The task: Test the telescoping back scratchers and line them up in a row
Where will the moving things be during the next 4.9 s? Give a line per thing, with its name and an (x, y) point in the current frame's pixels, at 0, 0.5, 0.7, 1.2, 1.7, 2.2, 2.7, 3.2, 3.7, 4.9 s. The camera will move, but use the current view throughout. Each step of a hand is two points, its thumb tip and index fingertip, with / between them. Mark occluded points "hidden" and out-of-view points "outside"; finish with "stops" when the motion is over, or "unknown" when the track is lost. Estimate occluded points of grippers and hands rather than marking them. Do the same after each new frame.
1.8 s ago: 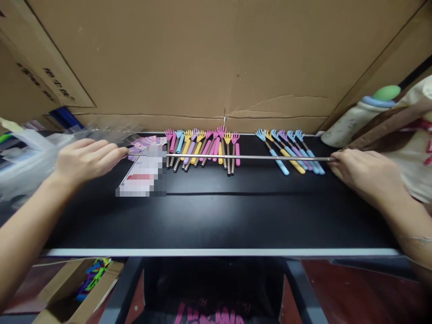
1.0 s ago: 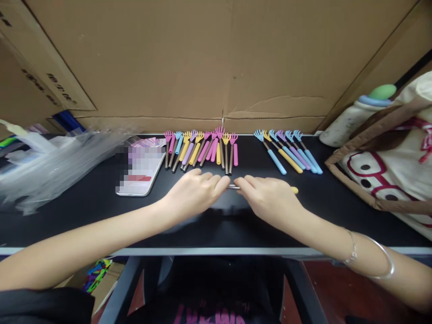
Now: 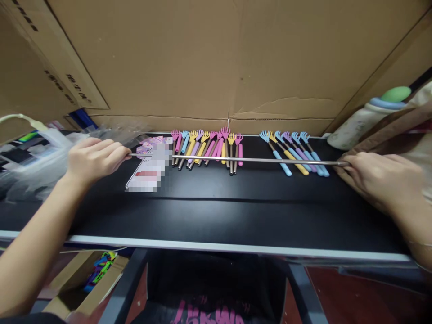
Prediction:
yellow telescoping back scratcher: (236, 159) (236, 160) (238, 157) (252, 172) (248, 186) (247, 161) (245, 157) (243, 163) (243, 169) (237, 146)
left hand: (131, 150)/(121, 156) (129, 149)/(127, 153) (133, 148)/(128, 150) (209, 165)/(206, 170) (227, 186)/(220, 188) (192, 157)/(186, 159) (162, 149)/(158, 153) (157, 154)/(158, 153) (141, 157)/(140, 156) (128, 131)/(128, 127)
right hand: (336, 167)/(343, 163) (327, 164)/(328, 162) (326, 163)/(329, 160) (269, 172)/(273, 175) (240, 185)/(240, 189) (277, 164)/(284, 165) (319, 164)/(323, 162) (319, 178)/(315, 172) (337, 183)/(327, 182) (353, 134)/(345, 144)

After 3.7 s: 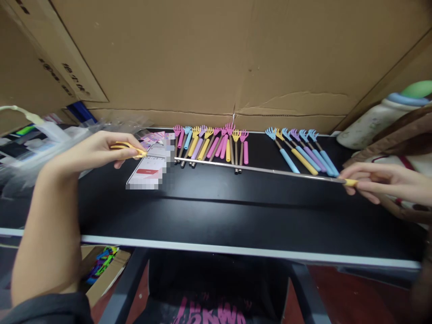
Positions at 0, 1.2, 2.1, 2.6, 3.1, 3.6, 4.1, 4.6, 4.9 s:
yellow telescoping back scratcher: (250, 168) (243, 144) (243, 147) (246, 165) (246, 175) (251, 174) (247, 177) (248, 172) (249, 176)
left hand: (142, 154)/(142, 153) (129, 126)/(129, 122) (132, 131)/(125, 117) (192, 175)/(194, 141) (203, 175)/(210, 164) (218, 173)/(223, 164) (233, 174)/(228, 174) (234, 173)/(231, 171) (240, 173)/(229, 175)
right hand: (352, 185)/(338, 183) (369, 132)/(359, 144) (367, 146)/(351, 138) (303, 166)/(292, 140) (284, 180)/(267, 175) (279, 180)/(266, 177) (273, 180)/(268, 178) (263, 176)/(260, 173) (245, 177)/(248, 176)

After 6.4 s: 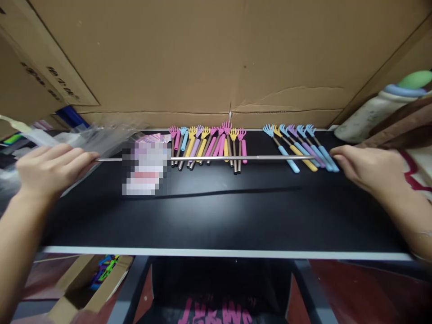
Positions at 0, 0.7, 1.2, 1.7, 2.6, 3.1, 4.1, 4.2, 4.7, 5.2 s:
yellow telescoping back scratcher: (223, 158) (229, 161) (227, 162) (229, 161) (230, 160) (243, 167) (256, 179) (255, 178) (256, 177) (248, 148)
left hand: (97, 154)/(89, 159) (114, 147)/(102, 152) (113, 147)/(102, 154) (115, 147)/(109, 151) (119, 148)/(113, 152) (164, 158)/(158, 160) (237, 176)/(226, 178) (233, 174)/(224, 177) (230, 172)/(226, 176) (158, 146)/(151, 151)
right hand: (332, 156)/(331, 153) (332, 167)/(332, 159) (322, 172)/(325, 166) (326, 174)/(323, 170) (325, 170)/(326, 167) (305, 170)/(304, 174) (244, 178)/(248, 176) (243, 177)/(247, 175) (244, 174)/(248, 176) (317, 151)/(325, 151)

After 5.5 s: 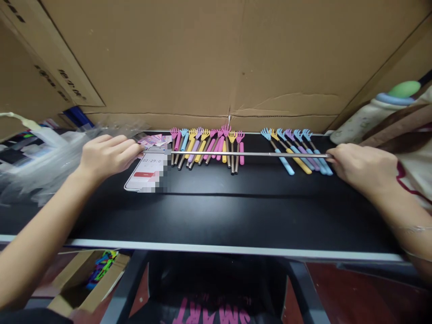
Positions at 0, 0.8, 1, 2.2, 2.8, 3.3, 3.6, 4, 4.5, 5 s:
yellow telescoping back scratcher: (242, 154) (254, 176) (265, 178) (250, 178) (251, 175) (252, 174) (252, 175) (246, 150) (247, 156) (251, 177)
left hand: (141, 150)/(133, 158) (226, 170)/(221, 170) (225, 170)/(223, 174) (228, 175)/(224, 173) (220, 167)/(213, 167) (226, 169)/(221, 171) (232, 173)/(223, 173) (161, 146)/(154, 151) (161, 151)/(156, 155) (222, 172)/(214, 173)
right hand: (316, 158)/(326, 156) (244, 176)/(245, 171) (248, 175)/(251, 176) (249, 178)/(250, 175) (248, 175)/(252, 175) (247, 174)/(247, 173) (243, 175)/(249, 177) (318, 156)/(324, 157) (313, 162)/(315, 159) (255, 174)/(256, 175)

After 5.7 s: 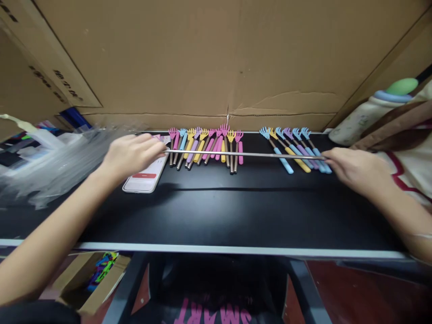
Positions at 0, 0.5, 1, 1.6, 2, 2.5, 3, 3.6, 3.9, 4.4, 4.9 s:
yellow telescoping back scratcher: (248, 155) (246, 152) (270, 189) (254, 160) (250, 154) (238, 158) (231, 158) (233, 148) (228, 149) (229, 148) (234, 158)
left hand: (174, 155)/(164, 158) (158, 144)/(157, 149) (232, 180)/(224, 183) (179, 156)/(171, 156) (151, 149)/(147, 150) (145, 149)/(144, 144) (123, 151)/(117, 141) (123, 128)/(123, 130) (112, 130)/(118, 124) (99, 132)/(103, 122) (143, 143)/(152, 123)
right hand: (311, 162)/(313, 162) (319, 156)/(317, 155) (249, 183)/(248, 186) (299, 159)/(296, 160) (318, 158)/(317, 156) (318, 170)/(317, 168) (358, 164)/(366, 161) (350, 145)/(346, 146) (350, 145)/(339, 138) (353, 142)/(350, 125) (320, 162)/(315, 136)

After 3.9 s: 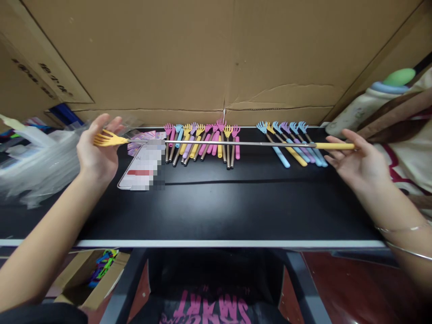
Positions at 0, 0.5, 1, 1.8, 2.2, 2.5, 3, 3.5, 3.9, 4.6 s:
yellow telescoping back scratcher: (225, 143) (226, 142) (231, 153) (238, 159) (242, 155) (240, 156) (235, 157) (236, 158) (236, 166) (236, 170)
left hand: (104, 125)/(110, 119) (91, 128)/(95, 117) (136, 138)/(146, 118) (192, 167)/(193, 146) (201, 162)/(203, 145) (202, 160)/(201, 150) (198, 158)/(191, 151) (199, 158)/(192, 151) (211, 170)/(204, 161) (206, 175)/(207, 166)
right hand: (347, 137)/(337, 131) (350, 133)/(348, 116) (317, 154)/(312, 129) (284, 168)/(282, 141) (294, 139)/(288, 152) (290, 136)/(288, 151) (276, 151)/(280, 155) (274, 152)/(276, 155) (265, 160)/(264, 165) (261, 174)/(258, 171)

